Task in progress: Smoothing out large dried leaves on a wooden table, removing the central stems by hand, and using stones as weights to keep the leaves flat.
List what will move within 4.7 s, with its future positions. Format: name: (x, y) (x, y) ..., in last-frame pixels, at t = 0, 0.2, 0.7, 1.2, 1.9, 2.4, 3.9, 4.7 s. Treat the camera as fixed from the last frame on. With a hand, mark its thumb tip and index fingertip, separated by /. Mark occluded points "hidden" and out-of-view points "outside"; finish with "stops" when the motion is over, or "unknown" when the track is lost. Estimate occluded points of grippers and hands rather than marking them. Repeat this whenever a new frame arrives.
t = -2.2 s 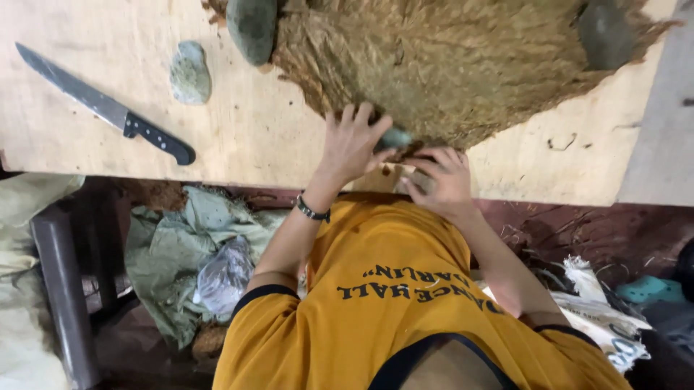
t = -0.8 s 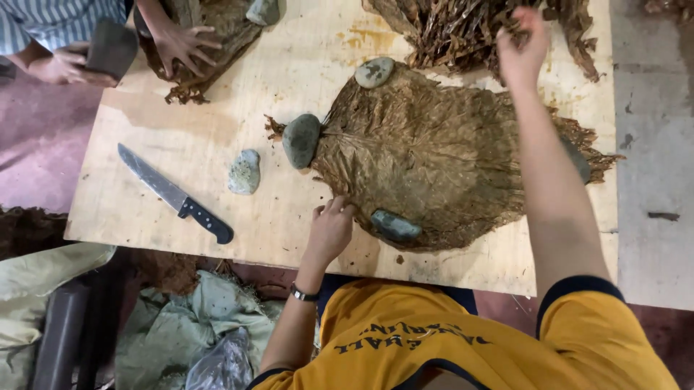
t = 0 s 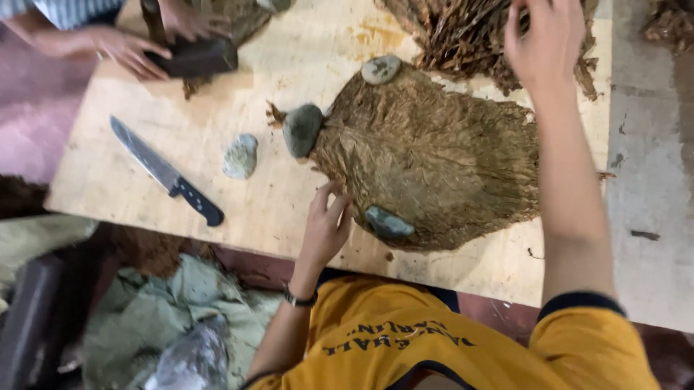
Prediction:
large dark brown dried leaf: hidden (513, 74) (458, 139) (484, 113) (471, 98) (451, 114) (455, 145) (440, 136)
left hand: (348, 203)/(353, 194) (383, 191)/(387, 186) (449, 121)/(445, 134) (466, 138)/(465, 124) (462, 133)/(450, 118) (395, 148)/(394, 129) unknown

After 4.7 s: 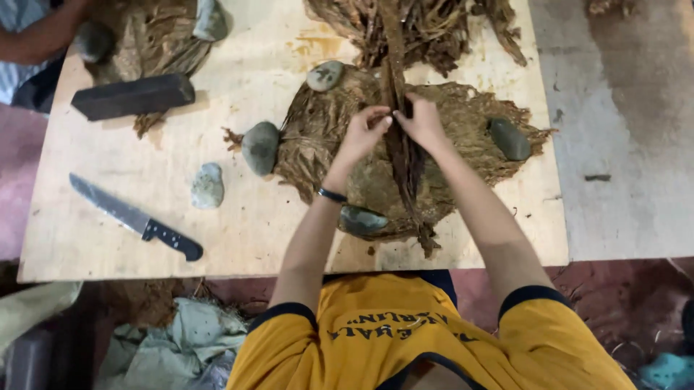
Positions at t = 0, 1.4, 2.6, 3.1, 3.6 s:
large dark brown dried leaf: (399, 119) (400, 150) (423, 150) (435, 127) (458, 136)
left hand: (388, 116)/(388, 107) (397, 131)/(365, 122) (406, 137)/(399, 127) (400, 129)/(385, 113) (395, 106)/(398, 97)
right hand: (394, 109)/(405, 95) (407, 148)/(408, 131) (422, 119)/(416, 110) (494, 76)/(485, 68) (514, 61)/(504, 46)

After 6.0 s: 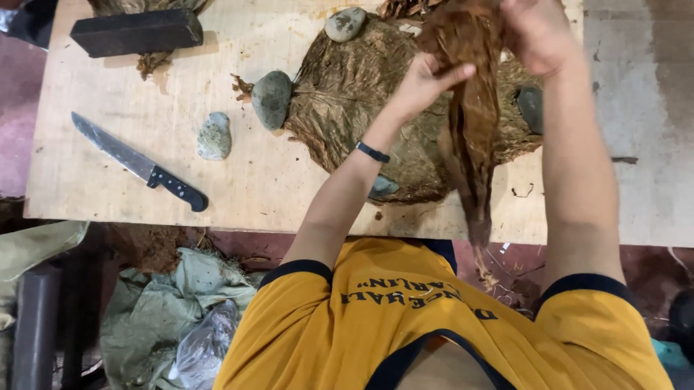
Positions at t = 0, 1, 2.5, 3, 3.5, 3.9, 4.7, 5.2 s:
large dark brown dried leaf: (471, 76) (504, 63) (471, 80) (482, 124) (484, 115) (450, 118) (441, 116) (460, 107)
left hand: (473, 72)/(443, 90) (497, 112)/(490, 102) (416, 112)/(418, 116) (387, 109)/(381, 116) unknown
right hand: (490, 2)/outside (528, 10)/outside unknown

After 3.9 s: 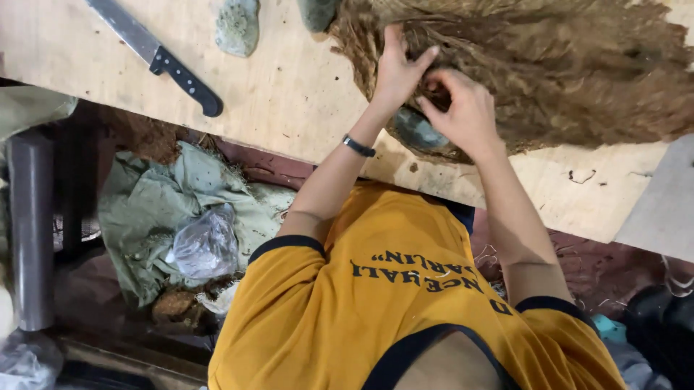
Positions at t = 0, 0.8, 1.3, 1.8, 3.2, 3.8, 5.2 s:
large dark brown dried leaf: (548, 76) (538, 70) (559, 62) (562, 70) (554, 72) (553, 75) (549, 72)
left hand: (433, 49)/(408, 26) (393, 56)/(381, 59) outside unknown
right hand: (433, 88)/(434, 79) (407, 51)/outside (412, 63)/outside (411, 69)/(451, 7) (399, 61)/outside (403, 63)/outside (403, 57)/outside

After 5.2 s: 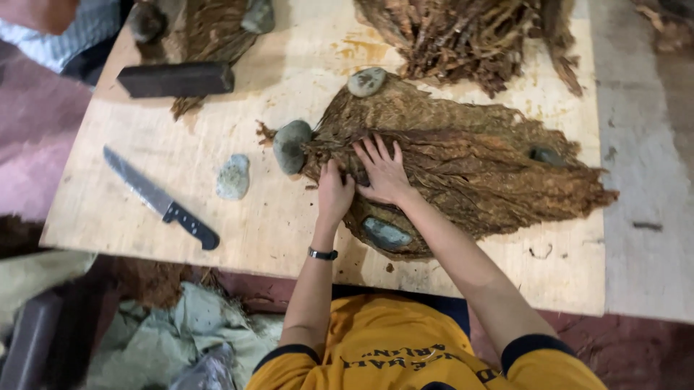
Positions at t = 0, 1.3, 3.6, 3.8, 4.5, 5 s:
large dark brown dried leaf: (466, 179) (432, 170) (422, 190) (420, 184) (446, 198) (427, 189)
large rounded gray-green stone: (292, 146) (242, 142) (291, 147) stops
oblong blue-green stone: (386, 233) (386, 233) (386, 233) (386, 233) (387, 239) (418, 249)
left hand: (350, 178)/(342, 170) (267, 150)/(225, 145) (378, 205)/(385, 201) (389, 201)/(388, 196) (405, 212)/(407, 207) (386, 229)/(393, 227)
right hand: (357, 186)/(354, 143) (323, 179)/(321, 132) unknown

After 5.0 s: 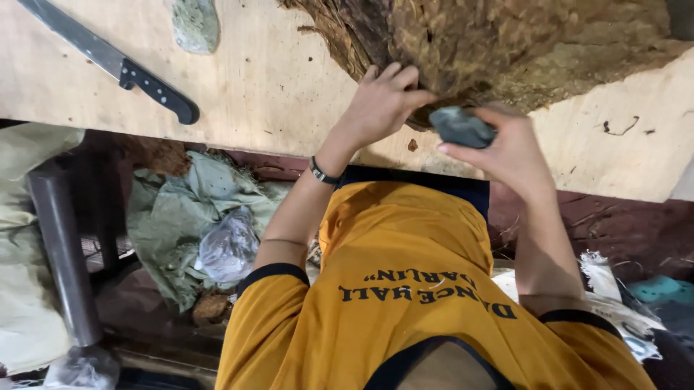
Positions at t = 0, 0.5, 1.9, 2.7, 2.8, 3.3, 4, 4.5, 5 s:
large dark brown dried leaf: (493, 32) (497, 11) outside outside outside outside outside outside outside
oblong blue-green stone: (462, 127) (440, 74) (433, 98) stops
left hand: (421, 99)/(431, 95) (390, 112)/(404, 100) unknown
right hand: (440, 148)/(455, 120) (412, 87)/(455, 67) outside outside outside outside outside outside outside

